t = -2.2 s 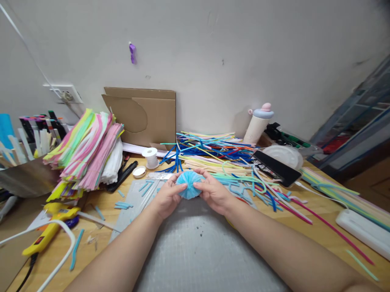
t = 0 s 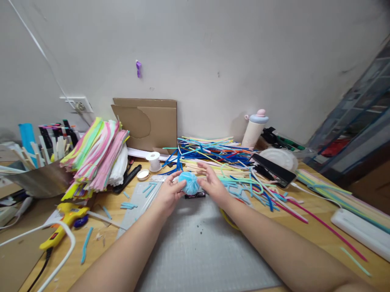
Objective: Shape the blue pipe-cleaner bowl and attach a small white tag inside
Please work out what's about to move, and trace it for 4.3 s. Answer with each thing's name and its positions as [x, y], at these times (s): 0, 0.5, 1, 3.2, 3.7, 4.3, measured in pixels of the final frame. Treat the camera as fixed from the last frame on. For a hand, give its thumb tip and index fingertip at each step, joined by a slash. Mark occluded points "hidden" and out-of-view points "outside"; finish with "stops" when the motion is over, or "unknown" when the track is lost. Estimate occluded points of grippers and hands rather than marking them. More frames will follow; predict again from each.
blue pipe-cleaner bowl: [190, 183] [192, 189] [180, 226] stops
bundle of pink, white and yellow pipe cleaners: [101, 156] [101, 156] [101, 156] hidden [98, 144] [90, 145]
left hand: [188, 180]/[184, 171] [190, 187]/[188, 177] [184, 219]/[179, 220] unknown
right hand: [197, 179]/[199, 166] [197, 175]/[188, 181] [194, 176]/[193, 181] [190, 195]/[188, 196] [190, 196]/[187, 197] [143, 169]/[142, 164]

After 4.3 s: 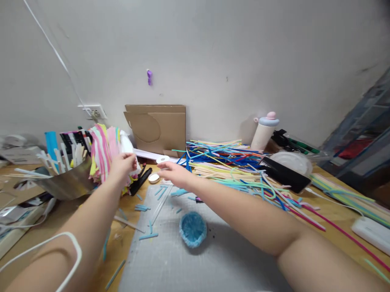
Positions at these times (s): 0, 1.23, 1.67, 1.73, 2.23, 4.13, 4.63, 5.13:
bundle of pink, white and yellow pipe cleaners: [108, 151] [107, 153] [108, 146] [108, 146] [107, 144] [110, 142] stops
left hand: [137, 153]/[137, 152] [90, 159]/[109, 161] [126, 170]/[126, 168] unknown

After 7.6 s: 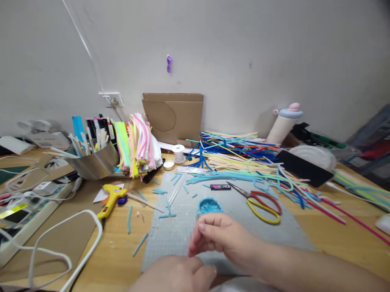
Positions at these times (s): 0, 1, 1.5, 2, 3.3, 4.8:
wire string lights with white battery box: hidden [278, 260] [244, 242] [236, 189] [239, 178] [195, 212]
left hand: outside [199, 208]/[204, 206] [201, 209]/[202, 215] [193, 210]/[190, 213] [183, 212]/[183, 214] [190, 220]/[186, 224]
right hand: [200, 226]/[198, 245] [271, 213]/[267, 221] [232, 197]/[231, 202] [238, 156]/[242, 156] [238, 154]/[232, 157] [204, 197]/[205, 201]

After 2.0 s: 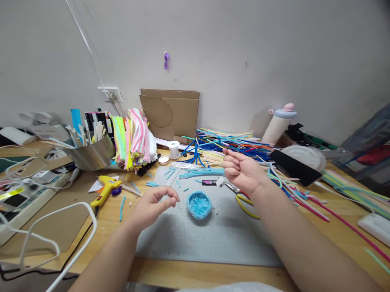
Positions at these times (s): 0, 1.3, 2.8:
wire string lights with white battery box: [221, 182] [225, 172] [181, 203]
left hand: [178, 200]/[176, 203] [168, 201]/[169, 204] [174, 209]/[172, 213]
right hand: [225, 151]/[229, 151] [228, 151]/[223, 153] [191, 189]/[193, 194]

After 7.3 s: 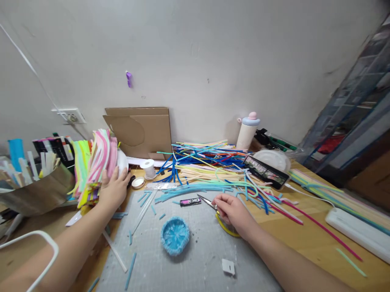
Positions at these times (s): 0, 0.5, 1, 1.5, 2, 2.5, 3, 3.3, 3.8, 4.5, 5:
bundle of pink, white and yellow pipe cleaners: [102, 162] [103, 164] [103, 164] [104, 153] [105, 163] stops
wire string lights with white battery box: [228, 267] [230, 269] [230, 269] [229, 267] [231, 262] [235, 273] [229, 258] [214, 246] [216, 251] [220, 259] [231, 283]
left hand: [124, 185]/[134, 177] [140, 181]/[144, 176] [154, 193]/[157, 194] [129, 146]/[127, 142] [146, 161]/[144, 157] [211, 221]/[201, 200] [237, 266]/[232, 247] [218, 249]/[222, 245] [221, 262]/[224, 255] [229, 268]/[224, 255] [190, 225]/[185, 212]
right hand: [213, 199]/[214, 206] [214, 201]/[214, 206] [214, 200]/[214, 206] [212, 201]/[212, 206] [231, 184]/[228, 189] [221, 206]/[218, 208] [229, 213]/[224, 214] [224, 211]/[221, 214] [224, 202]/[220, 210] [221, 203]/[217, 210] [220, 226]/[219, 236]

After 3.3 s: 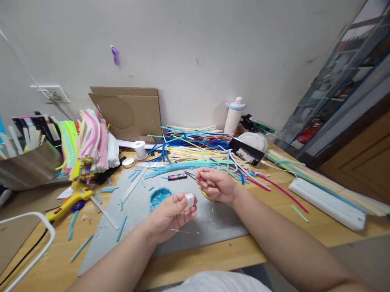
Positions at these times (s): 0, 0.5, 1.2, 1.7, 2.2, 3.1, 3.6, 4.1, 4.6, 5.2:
wire string lights with white battery box: [190, 200] [191, 203] [195, 211] [202, 226] [203, 224] [202, 226] stops
left hand: [191, 198]/[197, 200] [192, 206]/[196, 204] [201, 215]/[198, 207] [171, 186]/[167, 176] [176, 190]/[174, 184] [186, 197]/[185, 199] [186, 195]/[183, 197] [185, 193]/[183, 189] [183, 193]/[183, 193] [182, 193]/[183, 198]
right hand: [200, 174]/[198, 177] [201, 168]/[198, 175] [200, 170]/[197, 177] [196, 187]/[196, 195] [192, 182]/[192, 189] [187, 191]/[183, 191] [187, 195]/[184, 196] [184, 194]/[187, 196] [181, 196]/[183, 200] [181, 200]/[185, 205]

